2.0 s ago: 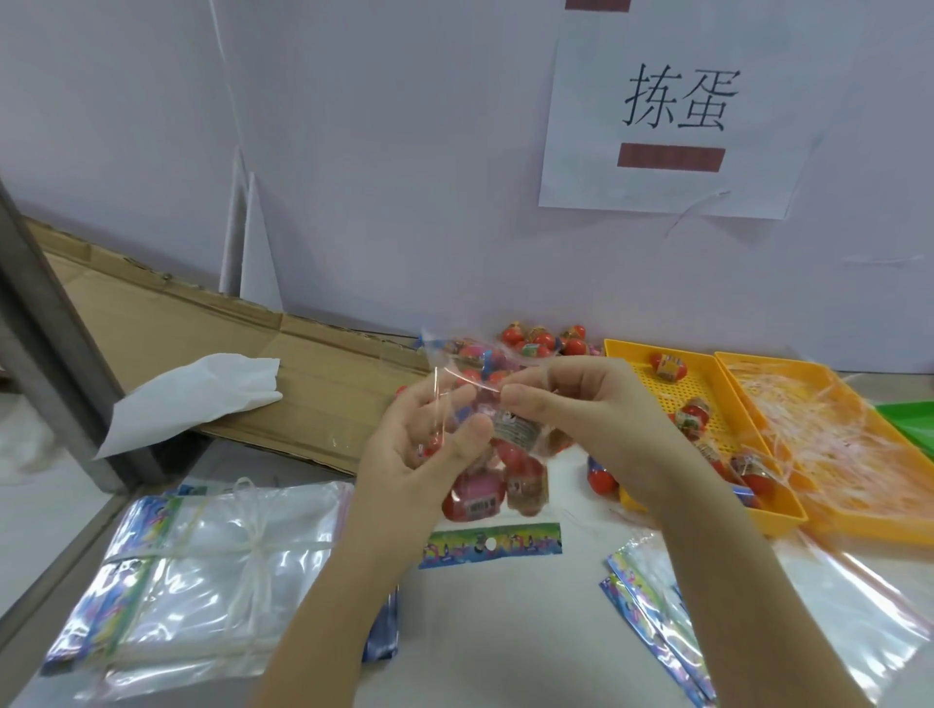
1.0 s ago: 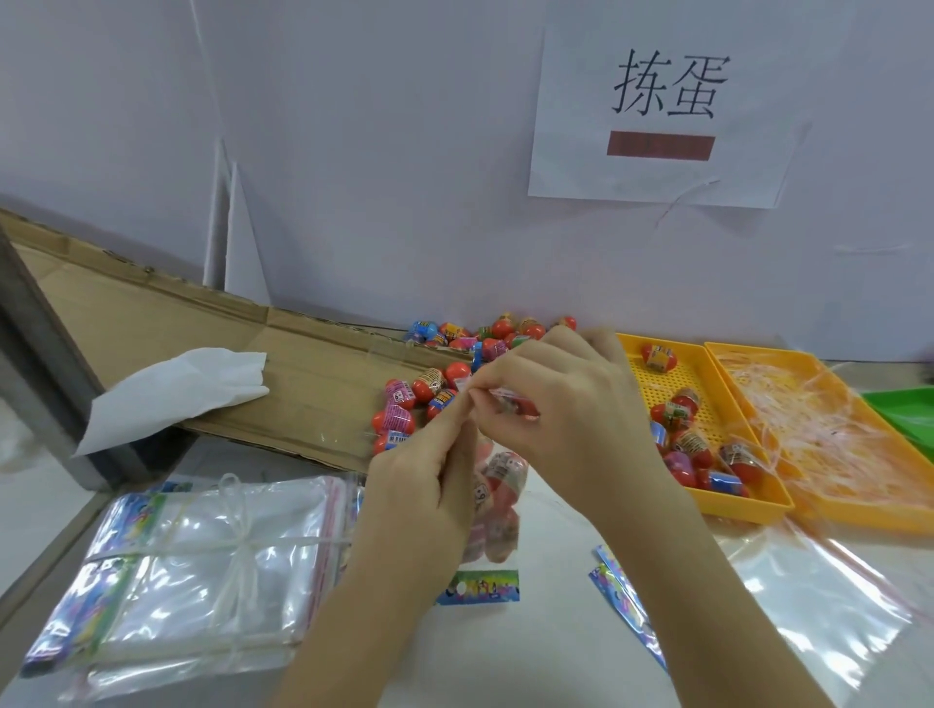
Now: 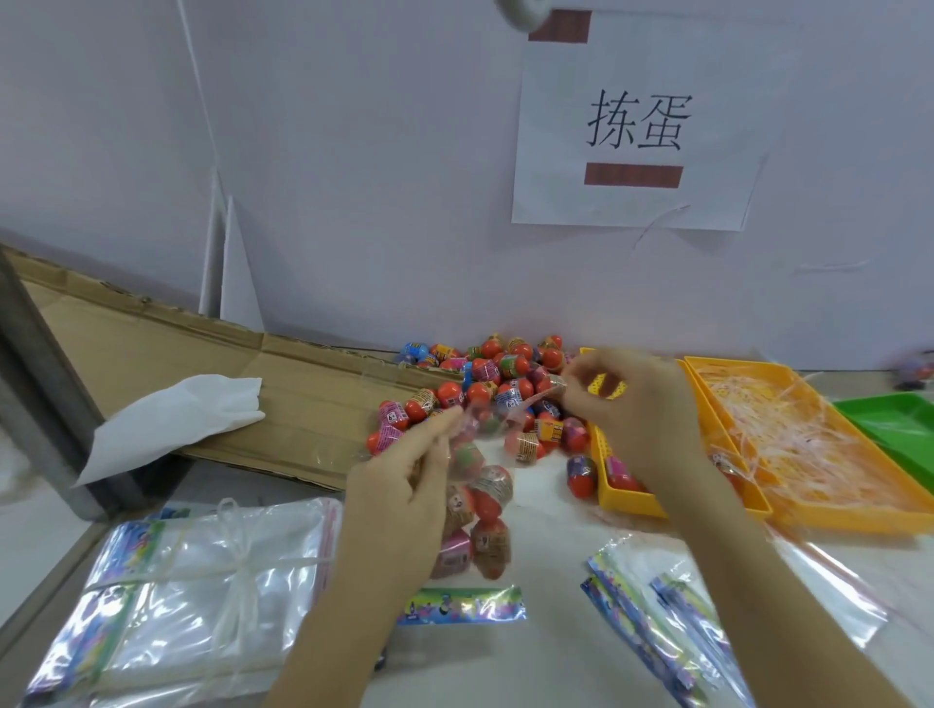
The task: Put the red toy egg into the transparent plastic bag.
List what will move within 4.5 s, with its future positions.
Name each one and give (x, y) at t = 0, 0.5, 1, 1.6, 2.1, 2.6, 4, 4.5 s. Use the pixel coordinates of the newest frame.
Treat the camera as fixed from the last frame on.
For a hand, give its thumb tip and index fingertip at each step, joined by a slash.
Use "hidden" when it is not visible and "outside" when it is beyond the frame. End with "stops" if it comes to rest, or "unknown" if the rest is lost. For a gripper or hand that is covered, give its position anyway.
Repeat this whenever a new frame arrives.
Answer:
clear plastic bag prefilled with toy eggs: (467, 518) (461, 522) (470, 529) (464, 529) (462, 525) (460, 521) (468, 470) (471, 467)
thin pink adhesive backing strip: (533, 399) (527, 414) (522, 429) (537, 425) (569, 437) hidden hidden hidden
left hand: (445, 436)/(465, 400) (430, 433)/(449, 402) (445, 443)/(465, 409) (438, 436)/(462, 405) (436, 435)/(462, 405) (430, 435)/(451, 403) (433, 433)/(442, 409) (429, 428)/(441, 403)
right hand: (565, 383)/(567, 391) (648, 412)/(645, 376) (523, 449)/(500, 419) (569, 430)/(556, 434) (574, 425)/(568, 434) (741, 379)/(739, 360) (479, 423)/(475, 416) (502, 427)/(503, 410)

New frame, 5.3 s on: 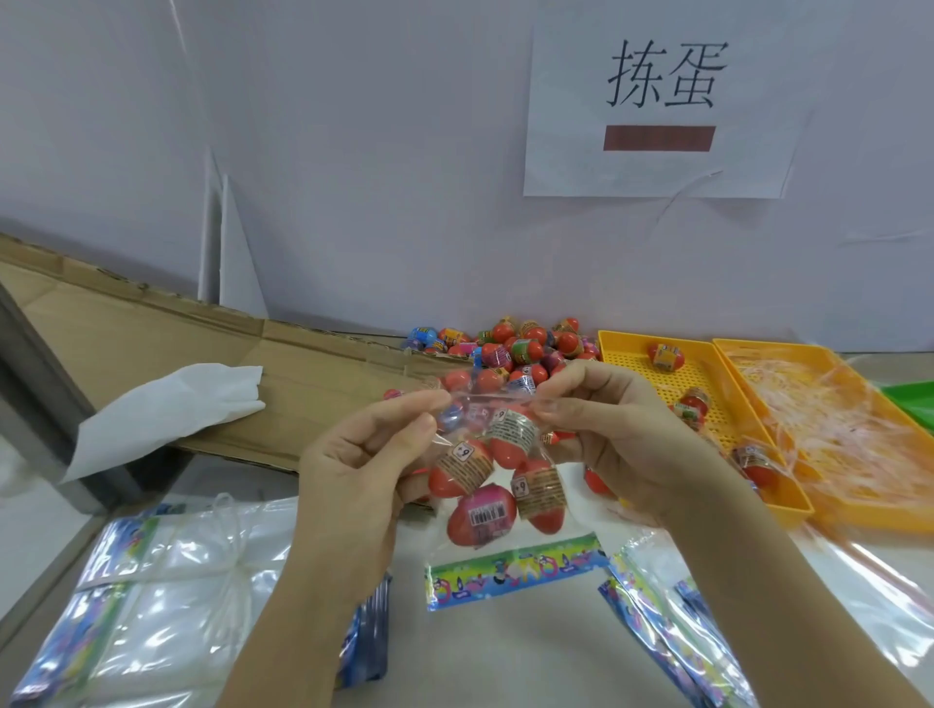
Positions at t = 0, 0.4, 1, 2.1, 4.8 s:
clear plastic bag prefilled with toy eggs: (499, 493) (518, 504) (511, 494) (496, 481) hidden
clear plastic bag with colorful header: (839, 599) (839, 599) (839, 599) (839, 599) (840, 645)
left hand: (431, 425)/(445, 397) (455, 441)/(437, 470) (419, 438)/(439, 475) (476, 451)/(412, 445) (475, 439)/(476, 428)
right hand: (540, 415)/(538, 406) (560, 415)/(573, 404) (576, 418)/(580, 410) (568, 420)/(568, 408) (800, 664)/(838, 537)

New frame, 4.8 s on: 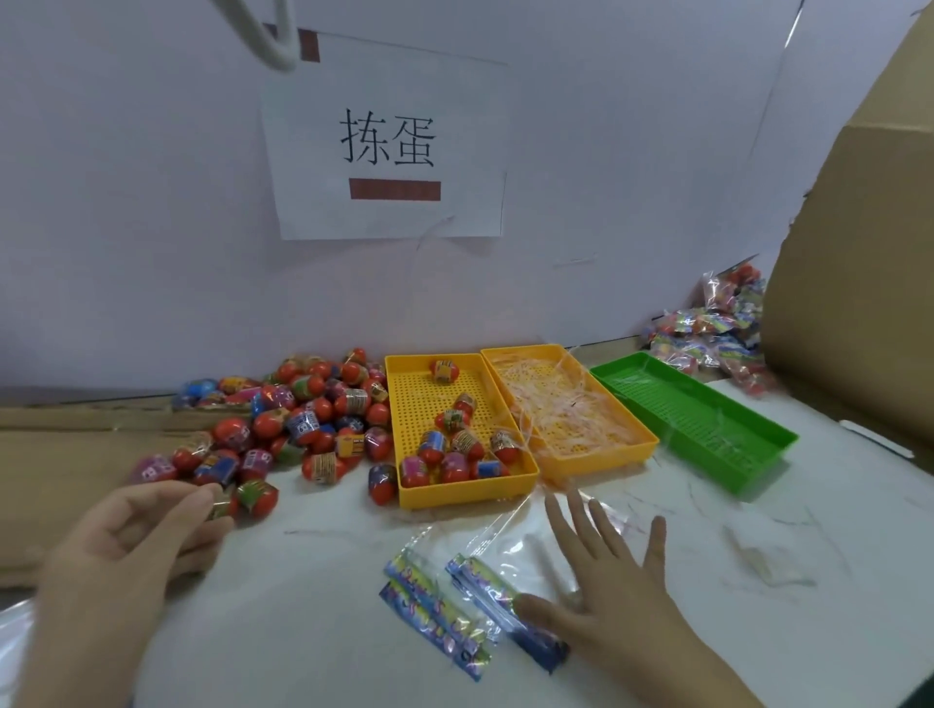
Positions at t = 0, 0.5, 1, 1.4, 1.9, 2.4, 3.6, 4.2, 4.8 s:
clear plastic bag with colorful header: (543, 569) (516, 485) (263, 560) (224, 544) (170, 511) (256, 497) (192, 550) (193, 514) (225, 494)
red toy egg with blue label: (382, 483) (382, 483) (357, 484) (330, 484) (278, 485) (346, 491) (228, 472) (181, 494) (198, 491)
thin pink adhesive backing strip: hidden hidden (262, 434) (234, 424) (248, 410) (262, 395) hidden (199, 414) (210, 384)
left hand: (229, 489)/(239, 477) (267, 512)/(299, 519) (248, 516)/(293, 496) (218, 505)/(250, 480) (156, 475)/(169, 439) (222, 467)/(184, 401) (264, 515)/(260, 470) (222, 498)/(223, 453) (236, 488)/(244, 461)
right hand: (519, 595)/(547, 489) (508, 521)/(483, 442) (267, 652)/(260, 505) (350, 501)/(325, 440) (260, 421)/(254, 389) (281, 443)/(255, 456) (217, 477)/(222, 434) (197, 481)/(235, 357) (222, 477)/(223, 474)

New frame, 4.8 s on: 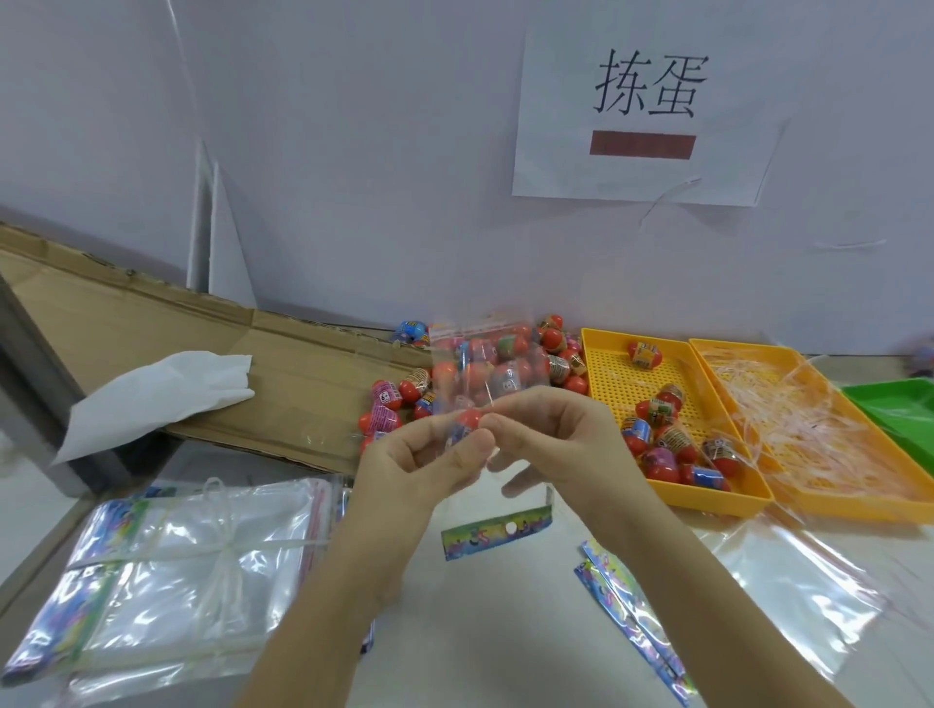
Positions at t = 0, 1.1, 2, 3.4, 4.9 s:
clear plastic bag with colorful header: (492, 438) (465, 426) (498, 453) (473, 438) (514, 480)
red toy egg with blue label: (464, 428) (455, 456) (493, 473) (489, 458) (539, 523)
red toy egg with brown label: hidden (573, 458) (531, 420) (441, 456) (499, 517)
red toy egg with orange label: (518, 424) (518, 424) hidden hidden (541, 472)
thin pink adhesive backing strip: (482, 328) (452, 313) hidden (460, 332) hidden
left hand: (501, 435)/(489, 407) (461, 428)/(462, 403) (539, 484)/(530, 422) (442, 421)/(462, 405) (535, 459)/(532, 434)
right hand: (486, 420)/(476, 416) (559, 449)/(549, 421) (534, 403)/(526, 396) (531, 452)/(507, 415) (519, 409)/(513, 417)

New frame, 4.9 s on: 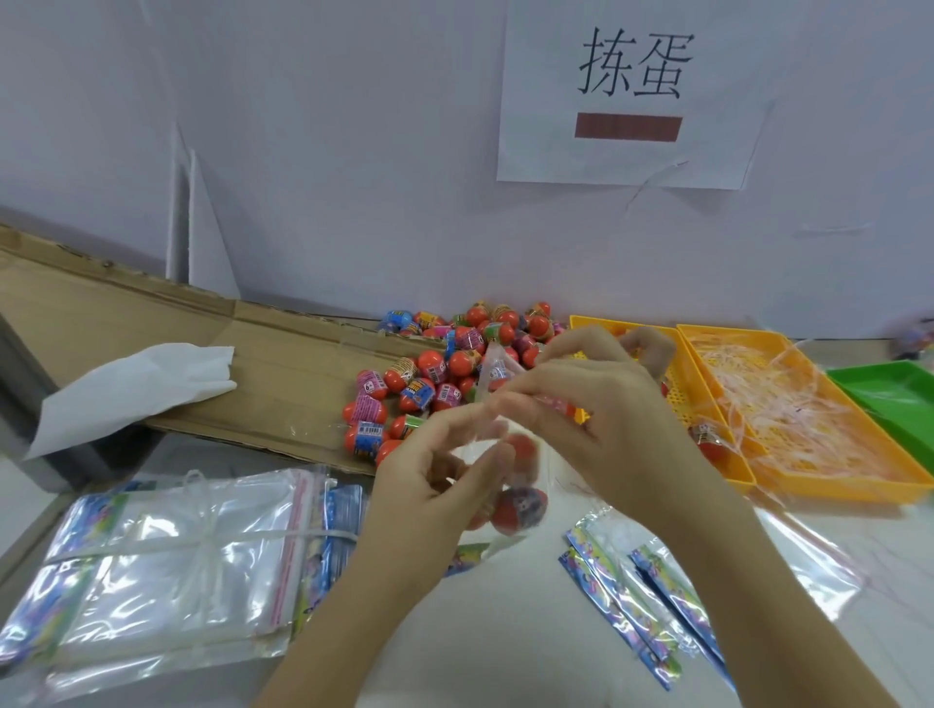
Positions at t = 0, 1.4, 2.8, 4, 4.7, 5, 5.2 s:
clear plastic bag with colorful header: (493, 467) (455, 420) (442, 438) (439, 431) (457, 476) stops
red toy egg with blue label: (518, 509) (476, 454) (466, 479) (478, 460) (471, 507) hidden hidden
red toy egg with brown label: (479, 504) (430, 452) (423, 477) (426, 476) (439, 512) hidden hidden
red toy egg with orange label: (518, 458) (460, 417) (469, 443) (466, 431) (476, 468) (465, 472) (464, 470)
red toy egg with green label: hidden (494, 315) (438, 424) (422, 429) (452, 458) stops
thin pink adhesive backing strip: hidden hidden (432, 349) (442, 338) (444, 365) (445, 376) (445, 383)
left hand: (514, 445)/(511, 421) (486, 455)/(451, 369) (409, 404)/(449, 398) (409, 389)/(428, 371) (433, 400)/(450, 365) (440, 418)/(456, 376) (440, 426)/(441, 388)
right hand: (496, 395)/(493, 404) (498, 332)/(486, 287) (440, 389)/(433, 391) (443, 373)/(440, 375) (440, 367)/(431, 357) (452, 380)/(449, 374) (465, 377)/(463, 384)

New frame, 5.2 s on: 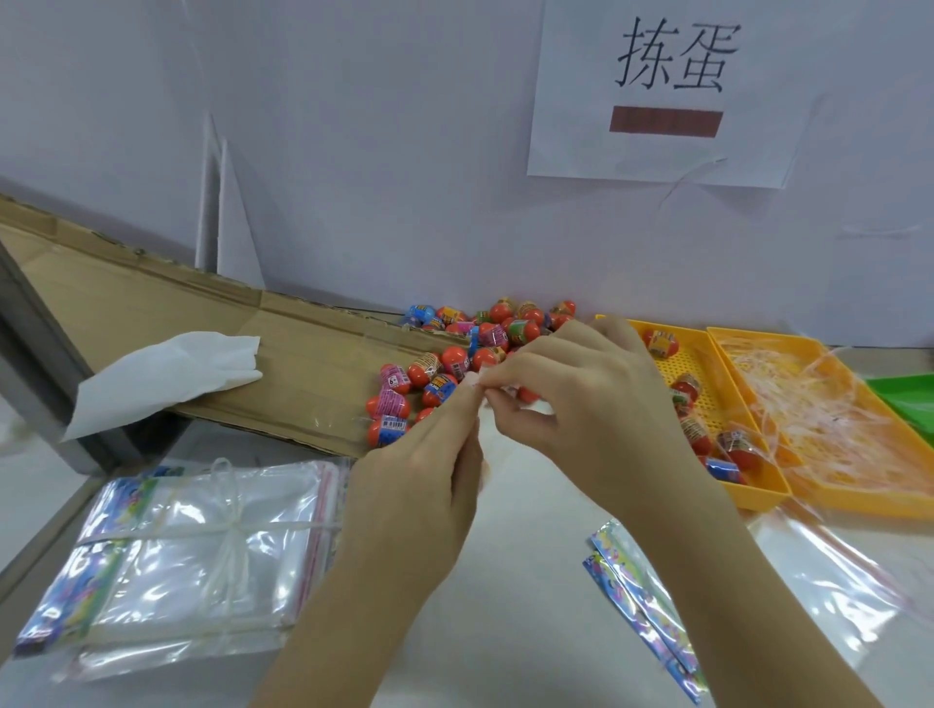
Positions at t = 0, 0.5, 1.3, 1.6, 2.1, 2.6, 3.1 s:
clear plastic bag with colorful header: (487, 468) (489, 460) (501, 500) (493, 487) (505, 489) (487, 444) (501, 439)
red toy egg with blue label: hidden hidden (524, 536) (517, 528) (535, 526) (520, 474) (529, 469)
red toy egg with brown label: hidden hidden (471, 526) (465, 520) (477, 522) (465, 478) (475, 474)
red toy egg with orange label: (492, 469) (490, 465) (525, 491) (518, 483) (532, 479) (509, 434) (513, 430)
red toy egg with green label: (479, 457) (475, 457) (484, 471) (477, 465) (484, 461) (459, 427) (469, 417)
thin pink adhesive backing strip: (476, 380) (527, 374) hidden hidden hidden hidden hidden
left hand: (470, 423)/(470, 384) (465, 402)/(480, 375) (468, 416)/(489, 398) (459, 406)/(479, 387) (460, 404)/(476, 375) (444, 392)/(444, 365) (433, 387)/(446, 374)
right hand: (497, 374)/(494, 381) (571, 342)/(569, 358) (789, 372)/(781, 355) (903, 370)/(882, 341) (872, 361)/(839, 340) (493, 392)/(486, 393) (508, 389)/(514, 390)

